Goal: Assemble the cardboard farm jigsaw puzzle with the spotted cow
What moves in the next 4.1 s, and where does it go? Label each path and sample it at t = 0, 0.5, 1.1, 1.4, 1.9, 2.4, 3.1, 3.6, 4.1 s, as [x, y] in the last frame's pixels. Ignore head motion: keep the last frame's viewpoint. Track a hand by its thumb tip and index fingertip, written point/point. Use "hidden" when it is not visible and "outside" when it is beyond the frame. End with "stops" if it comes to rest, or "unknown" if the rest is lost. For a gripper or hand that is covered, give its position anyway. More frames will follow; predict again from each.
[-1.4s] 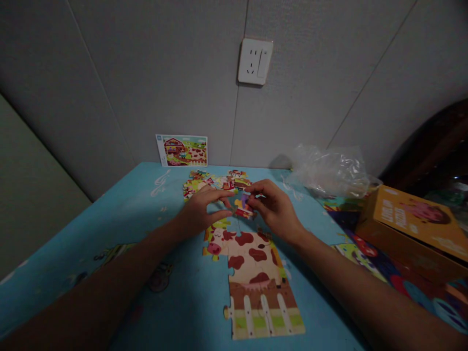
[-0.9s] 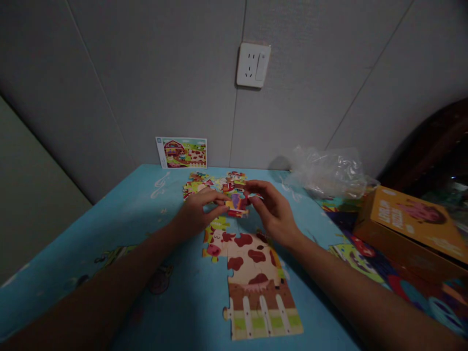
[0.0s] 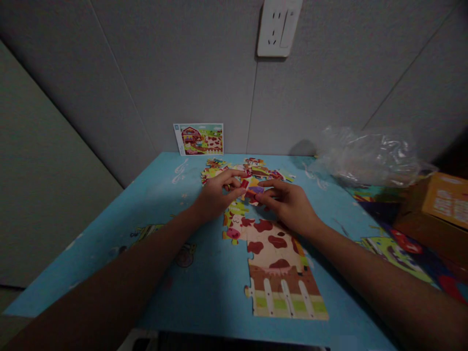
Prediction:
purple, red and yellow puzzle piece: [250, 189] [218, 167] [219, 169] hidden hidden hidden hidden hidden hidden
pink and pale green puzzle piece: hidden hidden [273, 173] [277, 176] [270, 178] [241, 178] [221, 169] hidden hidden
red and blue puzzle piece: hidden hidden hidden hidden hidden hidden [270, 174] [269, 174] [272, 184]
left hand: [246, 190]/[248, 176] [212, 170]/[208, 161] [216, 170]/[209, 160] [223, 171]/[225, 167] [240, 183]/[243, 175] [234, 177]/[237, 172] [215, 172]/[214, 168] [223, 176]/[225, 175] [231, 179]/[231, 180]
right hand: [255, 194]/[254, 186] [280, 176]/[277, 182] [280, 182]/[283, 178] [282, 183]/[285, 183] [269, 184]/[280, 176] [269, 180]/[273, 174] [273, 186]/[277, 180] [273, 187]/[275, 181] [275, 192]/[277, 181]

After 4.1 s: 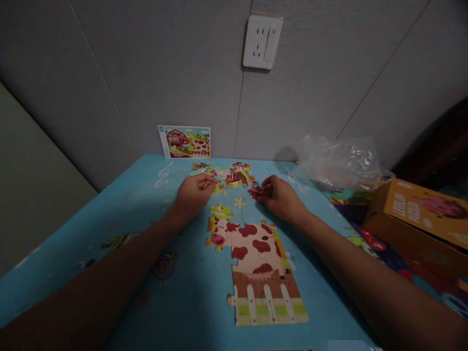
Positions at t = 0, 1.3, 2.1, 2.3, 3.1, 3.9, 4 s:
red and blue puzzle piece: [257, 191] [206, 173] [206, 177] [206, 177] hidden hidden hidden
green and brown puzzle piece: hidden [244, 179] [246, 181] [248, 182] [257, 185] [236, 197] [232, 194]
left hand: [216, 186]/[216, 187] [204, 177]/[201, 169] [198, 175]/[191, 166] [198, 175]/[194, 166] [206, 178]/[208, 176] [231, 195]/[229, 191] [229, 192]/[226, 187]
right hand: [259, 198]/[261, 188] [259, 187]/[255, 185] [247, 196]/[247, 187] [246, 198]/[245, 184] [263, 190]/[261, 184] [244, 206]/[237, 204] [248, 206]/[241, 197]

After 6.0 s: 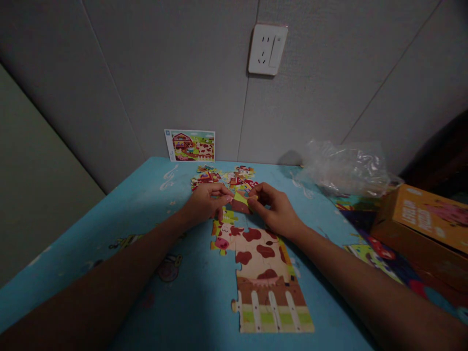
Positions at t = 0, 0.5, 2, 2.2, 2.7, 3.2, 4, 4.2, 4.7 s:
green and brown puzzle piece: [240, 201] [239, 202] [239, 203] [239, 203] [239, 203] [239, 203] [242, 198] [217, 177] [208, 172]
left hand: [232, 198]/[231, 201] [231, 198]/[232, 201] [231, 198]/[231, 201] [230, 200]/[231, 201] [231, 201]/[231, 201] [232, 201]/[231, 201] [234, 197]/[234, 194] [212, 177]/[210, 176] [210, 177]/[203, 173]
right hand: [249, 201]/[251, 200] [249, 201]/[251, 201] [249, 202]/[251, 201] [249, 202]/[251, 202] [249, 202]/[250, 201] [249, 201]/[250, 202] [253, 193]/[254, 188] [262, 189]/[261, 187] [249, 202]/[249, 190]

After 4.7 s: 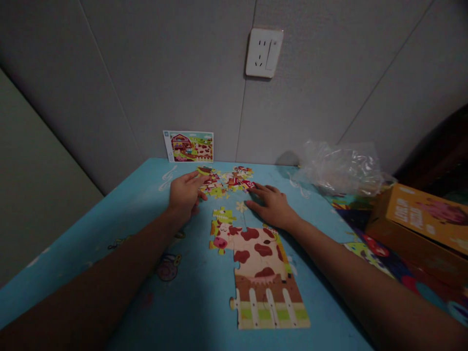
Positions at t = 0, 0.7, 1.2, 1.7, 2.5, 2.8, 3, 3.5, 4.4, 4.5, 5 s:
red barn window puzzle piece: [246, 184] [235, 196] [236, 196] [237, 196] [235, 194] [235, 196] [235, 196] [236, 197] stops
left hand: [209, 177]/[202, 173] [227, 204]/[232, 204] [228, 205]/[233, 205] [233, 209]/[238, 209] [226, 193]/[229, 183] [229, 197]/[231, 192] stops
right hand: [247, 202]/[248, 190] [242, 205]/[239, 199] [243, 206]/[238, 204] [248, 200]/[238, 199] [246, 199]/[241, 201] stops

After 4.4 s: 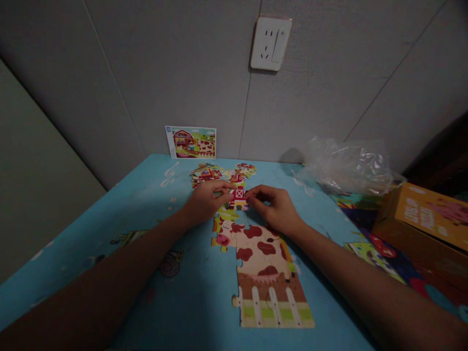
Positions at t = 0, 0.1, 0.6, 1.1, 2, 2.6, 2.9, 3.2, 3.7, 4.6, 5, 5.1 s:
red barn window puzzle piece: [239, 196] [239, 197] [239, 198] [239, 198] [220, 176] [210, 171] [210, 171] [210, 171] [210, 171] hidden hidden hidden
red puzzle piece with white fence: hidden hidden hidden hidden hidden [245, 168] [245, 168] [244, 169] [255, 179] [218, 181] stops
left hand: [231, 195]/[235, 191] [231, 195]/[235, 191] [232, 195]/[235, 191] [232, 196]/[235, 192] [217, 178]/[213, 178] [221, 179]/[219, 179] [225, 185]/[224, 189] [226, 189]/[226, 193] [232, 191]/[232, 188] [216, 174]/[215, 181] stops
right hand: [249, 200]/[245, 200] [249, 200]/[245, 200] [249, 201]/[245, 201] [249, 201]/[245, 200] [254, 192]/[252, 196] [259, 197]/[254, 196] [258, 184]/[263, 179] [238, 172]/[245, 169] [260, 191]/[263, 181] [251, 196]/[247, 192] [241, 198]/[243, 182] [243, 198]/[244, 184]

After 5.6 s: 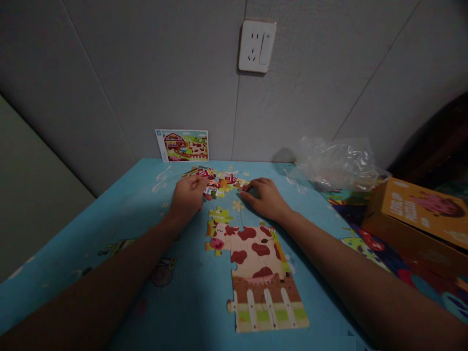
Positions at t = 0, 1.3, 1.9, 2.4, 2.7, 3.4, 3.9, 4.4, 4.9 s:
red puzzle piece with white fence: [211, 187] [213, 186] [224, 190] hidden hidden hidden hidden hidden hidden
cream and brown puzzle piece: [242, 184] [234, 194] [236, 196] [239, 190] [257, 182] [250, 182] [248, 183] stops
left hand: [208, 179]/[209, 186] [210, 179]/[210, 186] [224, 194]/[224, 193] [225, 197]/[229, 186] [213, 188]/[216, 181] [194, 191]/[188, 176] [195, 193]/[190, 177] [198, 188]/[195, 178] [196, 180]/[196, 175]
right hand: [241, 193]/[243, 190] [237, 200]/[237, 197] [241, 200]/[236, 185] [242, 191]/[240, 185] [262, 182]/[262, 179] [258, 186]/[255, 178] [256, 187]/[253, 184] stops

